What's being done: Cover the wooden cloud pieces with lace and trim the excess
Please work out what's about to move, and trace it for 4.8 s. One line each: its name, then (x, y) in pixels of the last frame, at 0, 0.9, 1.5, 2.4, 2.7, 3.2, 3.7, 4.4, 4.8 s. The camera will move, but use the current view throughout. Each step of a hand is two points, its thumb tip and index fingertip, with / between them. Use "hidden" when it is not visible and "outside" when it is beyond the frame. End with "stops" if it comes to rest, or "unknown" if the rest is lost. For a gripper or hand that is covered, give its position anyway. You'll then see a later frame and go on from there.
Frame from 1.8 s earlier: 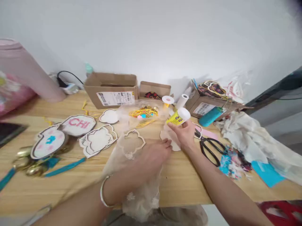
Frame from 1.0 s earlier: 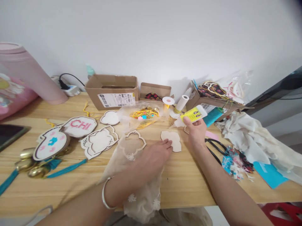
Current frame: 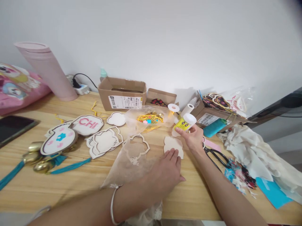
glue bottle with yellow label: (184, 124) (181, 123) (186, 124) (180, 126) (180, 127) (185, 126) (180, 130) stops
left hand: (185, 179)/(180, 157) (183, 179)/(181, 157) (184, 180)/(180, 157) (185, 180)/(181, 157) (185, 180)/(180, 158) (189, 187)/(182, 158) (191, 194)/(180, 159) stops
right hand: (175, 128)/(178, 125) (173, 128)/(176, 124) (177, 127)/(180, 125) (171, 132)/(174, 129) (171, 133)/(174, 129) (177, 131)/(180, 127) (172, 137)/(174, 132) (170, 142)/(172, 135) (171, 140)/(173, 134)

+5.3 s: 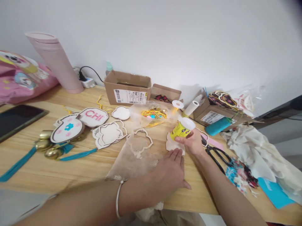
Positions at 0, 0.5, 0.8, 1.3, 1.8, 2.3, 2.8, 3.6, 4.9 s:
glue bottle with yellow label: (182, 129) (182, 130) (204, 120) (201, 138) (192, 140) (190, 139) (196, 141) (195, 139) (198, 140)
left hand: (191, 187)/(182, 156) (191, 186)/(183, 155) (192, 168)/(187, 158) (165, 139)/(173, 142) stops
right hand: (174, 139)/(175, 131) (174, 140)/(175, 133) (196, 122)/(198, 116) (190, 145)/(189, 137) (181, 148)/(182, 139) (182, 150)/(183, 139) (185, 149)/(186, 139) (186, 149)/(187, 139) (188, 150)/(189, 139)

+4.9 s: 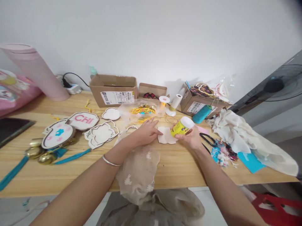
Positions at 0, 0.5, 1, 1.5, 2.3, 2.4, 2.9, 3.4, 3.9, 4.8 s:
glue bottle with yellow label: (181, 127) (188, 125) (177, 128) (185, 124) (188, 128) (186, 127) (187, 128) (187, 128) (191, 128) (190, 124)
left hand: (155, 133)/(163, 135) (155, 133)/(162, 134) (155, 133)/(163, 134) (162, 138)/(167, 136) (163, 138)/(168, 136) unknown
right hand: (173, 137)/(174, 128) (180, 130)/(180, 125) (170, 137)/(171, 127) (178, 134)/(178, 126) (180, 137)/(180, 128) (179, 137)/(179, 128) (179, 137)/(178, 129) (182, 137)/(182, 129) (183, 136)/(183, 128) (184, 130)/(185, 124)

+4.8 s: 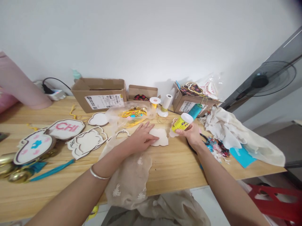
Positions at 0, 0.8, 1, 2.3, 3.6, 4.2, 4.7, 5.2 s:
glue bottle with yellow label: (181, 124) (181, 124) (180, 123) (181, 119) (194, 120) (203, 119) stops
sheer cream lace fabric: (129, 172) (129, 172) (129, 172) (129, 172) (129, 172) (129, 172) (129, 172) (126, 178)
left hand: (155, 140)/(160, 139) (155, 140)/(160, 139) (155, 140)/(160, 139) (155, 140)/(160, 139) (153, 136)/(156, 134) (146, 124)/(149, 124) (126, 143)/(129, 136) (107, 151)/(103, 156)
right hand: (175, 132)/(176, 124) (175, 132)/(175, 125) (173, 130)/(175, 123) (173, 122)/(175, 119) (192, 124)/(191, 116) (203, 116)/(204, 119) (155, 158)/(156, 154) (146, 161)/(147, 163)

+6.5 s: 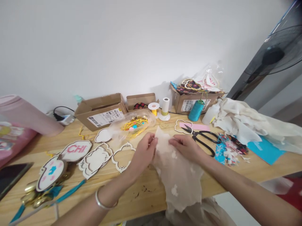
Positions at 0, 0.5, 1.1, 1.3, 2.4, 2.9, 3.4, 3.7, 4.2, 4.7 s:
sheer cream lace fabric: (177, 172) (176, 169) (177, 166) (177, 166) (176, 167) stops
left hand: (159, 138)/(159, 141) (155, 142)/(158, 143) (155, 146)/(159, 139) (155, 147)/(158, 139) (154, 147)/(157, 145) (154, 146)/(154, 142) (168, 153)/(169, 140) (169, 153)/(169, 140) (166, 155)/(160, 137) (159, 152)/(157, 133)
right hand: (170, 140)/(180, 148) (169, 135)/(173, 141) (167, 133)/(167, 134) (167, 133)/(166, 133) (166, 134)/(166, 130) (167, 133)/(166, 130) (169, 131)/(167, 129) (173, 126)/(170, 125) (164, 160)/(164, 137) (163, 161)/(164, 138)

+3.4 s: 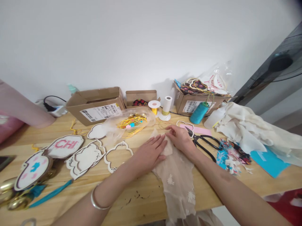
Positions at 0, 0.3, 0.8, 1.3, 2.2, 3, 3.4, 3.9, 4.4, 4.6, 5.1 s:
solid wooden cloud piece: (161, 144) (161, 144) (161, 144) (161, 144) (160, 146) (163, 158) (165, 165) (164, 163) (160, 162) (161, 158) (159, 158)
sheer cream lace fabric: (173, 172) (173, 172) (173, 174) (172, 174) (173, 176) (173, 180) (171, 180) (170, 181) (169, 185) stops
left hand: (166, 156)/(168, 142) (167, 157)/(168, 142) (164, 158)/(159, 137) (157, 154)/(156, 134) unknown
right hand: (168, 132)/(167, 130) (174, 128)/(171, 126) (162, 163)/(163, 139) (160, 165)/(163, 139) (173, 176)/(161, 152) (173, 175)/(162, 153) (165, 177)/(164, 151) (161, 161)/(164, 140) unknown

